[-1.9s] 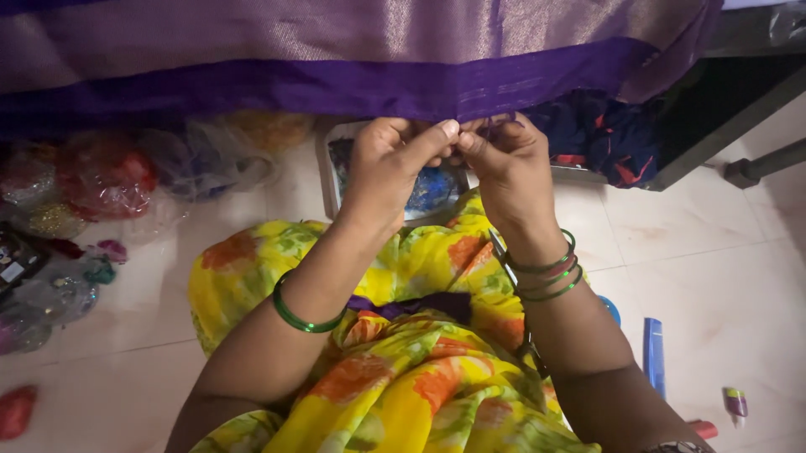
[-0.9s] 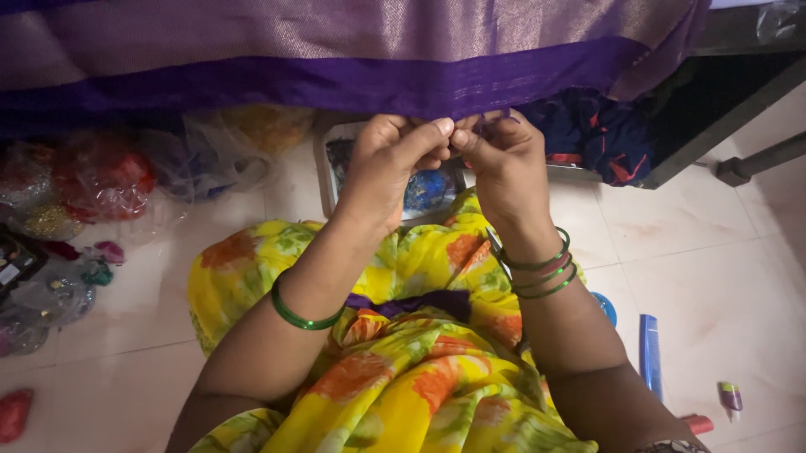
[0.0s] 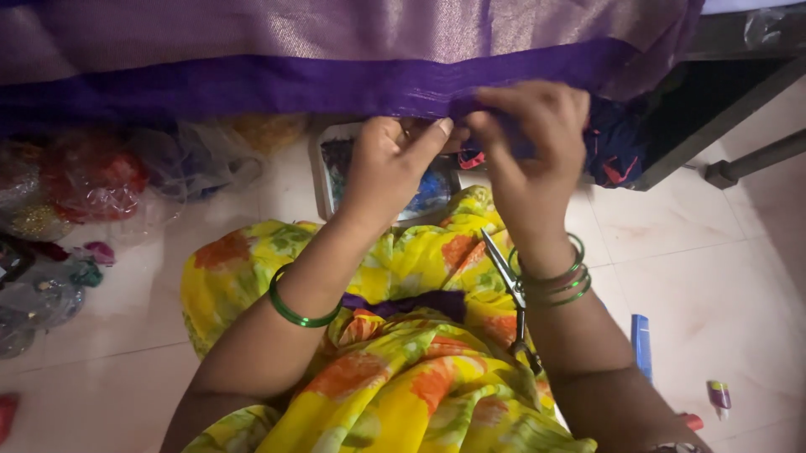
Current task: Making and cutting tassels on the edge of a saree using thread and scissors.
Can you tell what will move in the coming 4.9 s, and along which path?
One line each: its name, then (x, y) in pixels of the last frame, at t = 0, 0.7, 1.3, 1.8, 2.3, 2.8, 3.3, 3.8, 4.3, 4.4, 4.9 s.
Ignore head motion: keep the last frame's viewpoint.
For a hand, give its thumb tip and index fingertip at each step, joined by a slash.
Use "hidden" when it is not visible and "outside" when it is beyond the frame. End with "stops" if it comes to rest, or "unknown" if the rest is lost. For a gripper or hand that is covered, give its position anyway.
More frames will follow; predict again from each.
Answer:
purple saree with gold stripes: (375, 50) (380, 59) (384, 61) (384, 61) (382, 78) (385, 82) (388, 58) (367, 57) (357, 48) (356, 47) (376, 42)
needle with purple thread: hidden hidden (466, 116) (478, 174) (488, 224) (461, 244) (458, 138) hidden hidden hidden hidden
left hand: (445, 126)/(456, 125) (452, 127)/(464, 136) (417, 214)/(429, 210) (430, 169)/(442, 171) (454, 136)/(470, 138) (454, 134)/(466, 138) (447, 135)/(458, 139) (439, 137)/(445, 133) (432, 138)/(433, 121) (428, 138)/(432, 120) (447, 128)/(451, 120)
right hand: (480, 114)/(492, 96) (503, 103)/(502, 96) (473, 101)/(485, 98) (496, 181)/(506, 188) (512, 244)/(513, 242) (475, 279)/(474, 278) (504, 167)/(502, 152) (472, 129)/(470, 131) (463, 120)/(446, 107) (461, 124)/(440, 105) (495, 107)/(500, 103)

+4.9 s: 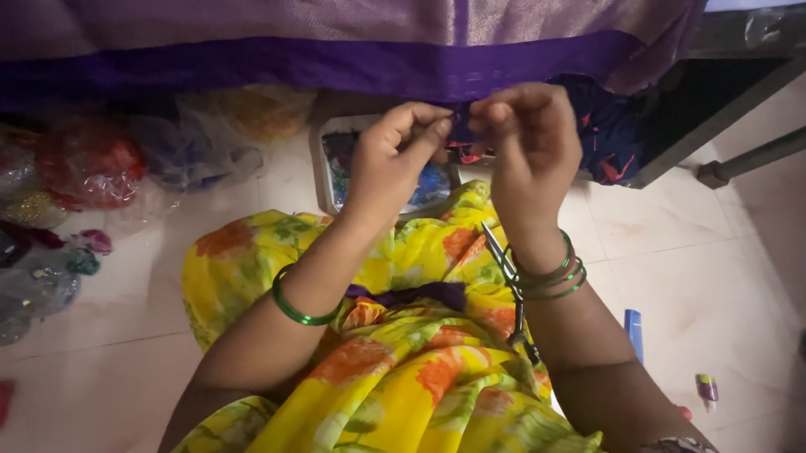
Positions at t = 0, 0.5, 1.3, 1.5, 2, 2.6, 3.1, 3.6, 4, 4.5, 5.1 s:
purple saree with gold stripes: (373, 40) (380, 42) (419, 43) (423, 28) (392, 26) (369, 37) (388, 31) (406, 33) (398, 43) (398, 40) (427, 54)
needle with purple thread: hidden (454, 129) (463, 130) (462, 121) (503, 148) (557, 182) hidden hidden hidden hidden hidden
left hand: (443, 127)/(447, 118) (436, 126)/(445, 117) (441, 122)/(451, 117) (440, 123)/(451, 120) (436, 123)/(443, 116) (420, 116)/(422, 115) (425, 109)/(435, 112) (447, 149)/(453, 149) (448, 156)/(459, 133) (459, 146)/(456, 136) (479, 169)/(475, 159)
right hand: (491, 108)/(496, 103) (466, 138)/(480, 114) (471, 141)/(488, 117) (474, 140)/(480, 117) (558, 106)/(557, 101) (611, 194)/(618, 198) (499, 254)/(495, 250) (473, 135)/(469, 134) (486, 154)/(482, 145) (487, 133)/(497, 122) (495, 175)/(501, 157)

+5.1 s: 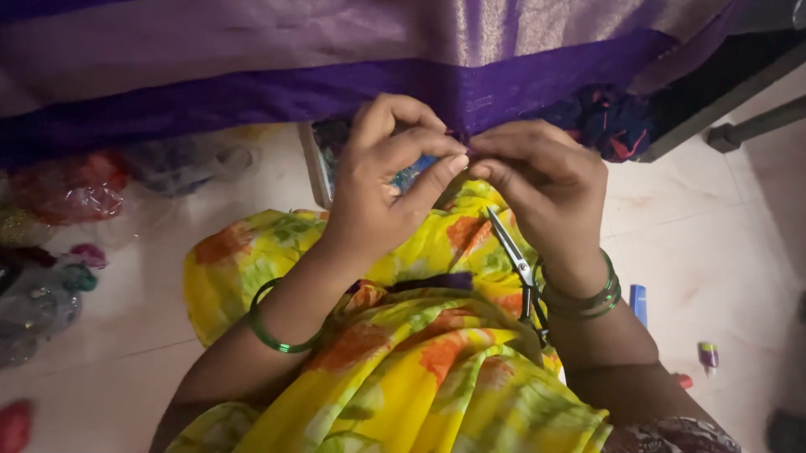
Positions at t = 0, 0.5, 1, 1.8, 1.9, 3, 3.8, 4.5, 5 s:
black-handled metal scissors: (525, 273) (525, 273) (525, 273) (525, 273) (525, 273) (525, 273) (524, 271) (536, 278) (487, 203)
purple saree with gold stripes: (383, 53) (374, 57) (370, 54) (398, 58) (397, 58) (408, 56) (426, 53) (401, 60) (352, 50)
needle with purple thread: hidden (457, 140) hidden hidden hidden (466, 162) hidden hidden hidden
left hand: (458, 159)/(453, 150) (445, 153)/(442, 154) (438, 153)/(428, 155) (468, 166)/(464, 155) (469, 162)/(460, 154) (458, 158)/(450, 156) (450, 119)/(443, 121) (442, 134)/(439, 136) (412, 138)/(409, 139)
right hand: (476, 164)/(480, 145) (482, 154)/(479, 151) (489, 153)/(488, 151) (482, 156)/(508, 131) (476, 153)/(507, 125) (478, 160)/(486, 151) (509, 301)/(511, 281) (547, 320)/(552, 311) (497, 276)/(519, 249)

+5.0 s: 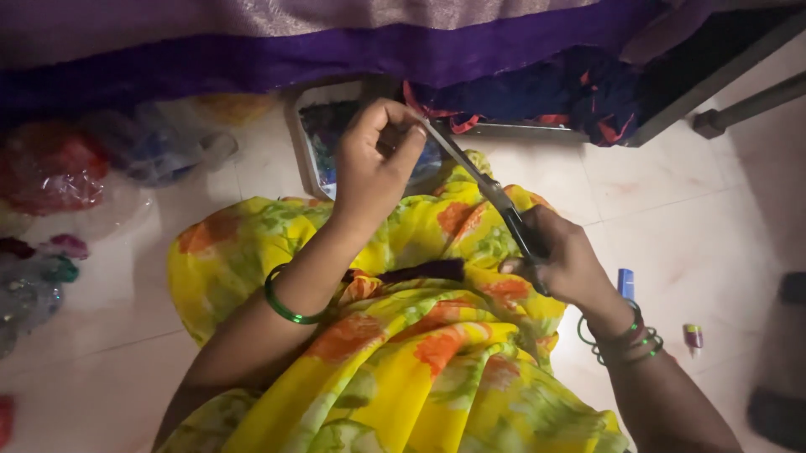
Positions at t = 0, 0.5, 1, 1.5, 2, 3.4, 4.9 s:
black-handled metal scissors: (494, 194) (529, 201) (510, 179) (525, 260) hidden hidden (510, 270)
purple saree with gold stripes: (373, 30) (389, 56) (378, 54) (396, 58) (396, 58) (362, 35) (357, 41)
left hand: (421, 127)/(417, 128) (448, 129)/(441, 130) (431, 134)/(421, 135) (385, 108)/(397, 107) (485, 247)/(480, 236) (420, 128)/(425, 121) (430, 144)/(433, 134)
right hand: (501, 267)/(522, 241) (527, 269)/(552, 249) (516, 250)/(544, 227) (535, 302)/(541, 291) (500, 213)/(485, 200) (433, 141)/(434, 130) (464, 173)/(453, 158)

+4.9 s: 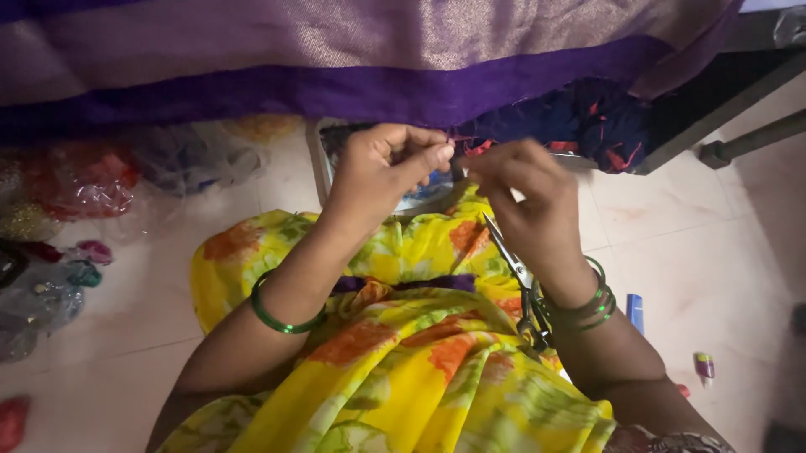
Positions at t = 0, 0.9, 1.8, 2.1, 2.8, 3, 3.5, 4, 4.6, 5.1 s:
purple saree with gold stripes: (378, 55) (366, 57) (376, 58) (376, 58) (379, 56) (380, 56) (389, 50) stops
left hand: (443, 153)/(445, 144) (436, 151)/(442, 151) (430, 143)/(447, 140) (430, 142)/(445, 139) (433, 145)/(436, 136) (429, 142)/(426, 132) (426, 151)/(429, 153) (448, 152)/(449, 138) (434, 138)/(426, 132) (435, 145)/(430, 138)
right hand: (476, 180)/(465, 165) (462, 146)/(461, 136) (470, 121)/(474, 123) (456, 140)/(459, 135) (491, 166)/(496, 158) (500, 165)/(504, 159) (458, 158)/(457, 150) (474, 158)/(465, 141) (455, 132)/(458, 92) (469, 141)/(462, 125)

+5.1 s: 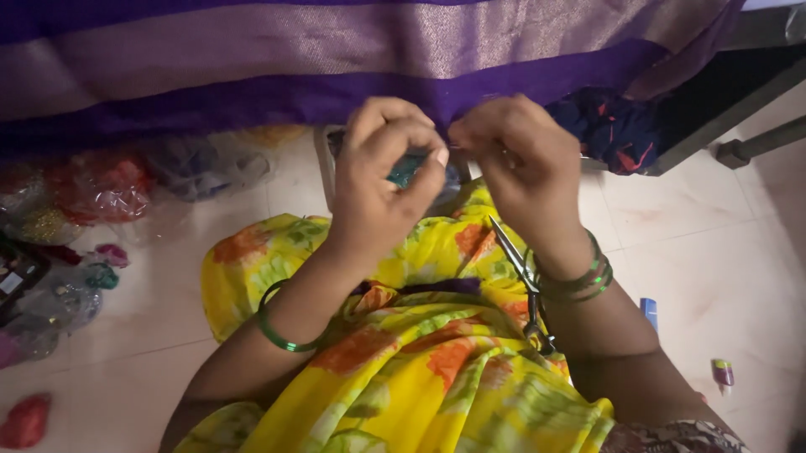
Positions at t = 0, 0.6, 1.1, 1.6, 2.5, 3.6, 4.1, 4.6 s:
purple saree with gold stripes: (384, 59) (391, 64) (386, 69) (388, 69) (391, 62) (393, 64) (383, 58) (405, 55)
left hand: (436, 151)/(431, 144) (435, 156)/(427, 157) (436, 174)/(432, 170) (440, 181)/(453, 159) (432, 153)/(426, 147) (433, 158)/(426, 156) (424, 145)/(425, 142) (440, 123)/(438, 126)
right hand: (470, 146)/(463, 131) (466, 160)/(466, 158) (460, 184)/(466, 176) (485, 177)/(480, 169) (458, 151)/(451, 135) (475, 167)/(478, 159) (481, 232)/(484, 224) (536, 318)/(536, 297)

